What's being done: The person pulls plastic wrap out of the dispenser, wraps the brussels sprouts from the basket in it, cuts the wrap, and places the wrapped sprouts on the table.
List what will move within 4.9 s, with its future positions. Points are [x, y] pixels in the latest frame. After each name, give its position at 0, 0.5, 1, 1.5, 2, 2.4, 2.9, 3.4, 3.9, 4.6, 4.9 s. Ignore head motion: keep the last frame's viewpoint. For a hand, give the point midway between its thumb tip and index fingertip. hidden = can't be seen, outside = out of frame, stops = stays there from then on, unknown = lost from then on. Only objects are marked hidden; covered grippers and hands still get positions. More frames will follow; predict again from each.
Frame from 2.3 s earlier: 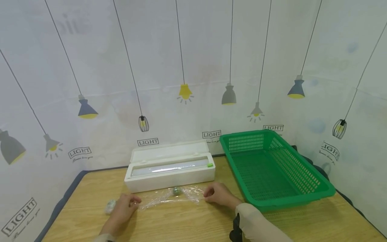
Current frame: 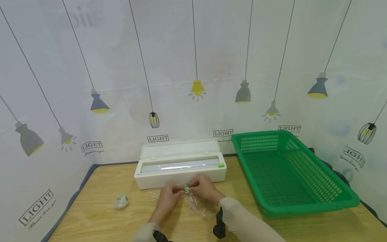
brussels sprout: [187, 189] [188, 193] [191, 202] [192, 204] [192, 204] [191, 203] stops
clear plastic wrap sheet: [189, 194] [190, 201] [191, 213] [190, 215] [190, 217] [188, 219] [185, 214] [185, 212] [185, 207] [188, 202] [188, 202]
left hand: [186, 186] [187, 189] [190, 197] stops
right hand: [190, 185] [192, 190] [195, 199] [197, 202] [198, 211] [192, 211] [191, 209] [191, 207] [190, 206] [192, 196] [192, 196]

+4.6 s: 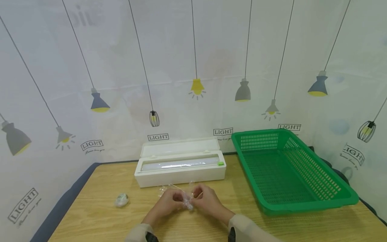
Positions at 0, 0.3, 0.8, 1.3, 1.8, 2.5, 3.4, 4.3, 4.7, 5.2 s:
clear plastic wrap sheet: [188, 200] [188, 200] [187, 199] [187, 198] [187, 196] [188, 193] stops
left hand: [189, 198] [188, 197] [185, 200] [189, 197] [186, 193] [186, 189] [185, 188] [189, 189] [190, 192] [192, 191]

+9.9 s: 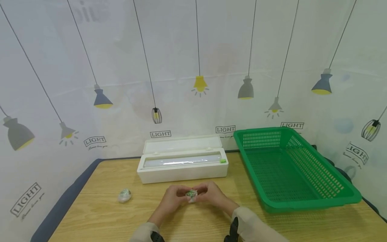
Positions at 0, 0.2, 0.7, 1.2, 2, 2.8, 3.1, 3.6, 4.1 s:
brussels sprout: [192, 195] [191, 195] [191, 195] [191, 195] [188, 195] [156, 200] [147, 203] [138, 204] hidden
clear plastic wrap sheet: [192, 196] [191, 196] [191, 196] [191, 196] [188, 196] [156, 202] [147, 204] [138, 206] hidden
left hand: [192, 190] [191, 190] [193, 190] [192, 191] [188, 190] [157, 195] [149, 197] [139, 199] unknown
right hand: [194, 190] [194, 191] [192, 190] [193, 190] [191, 190] [162, 195] [154, 197] [145, 198] unknown

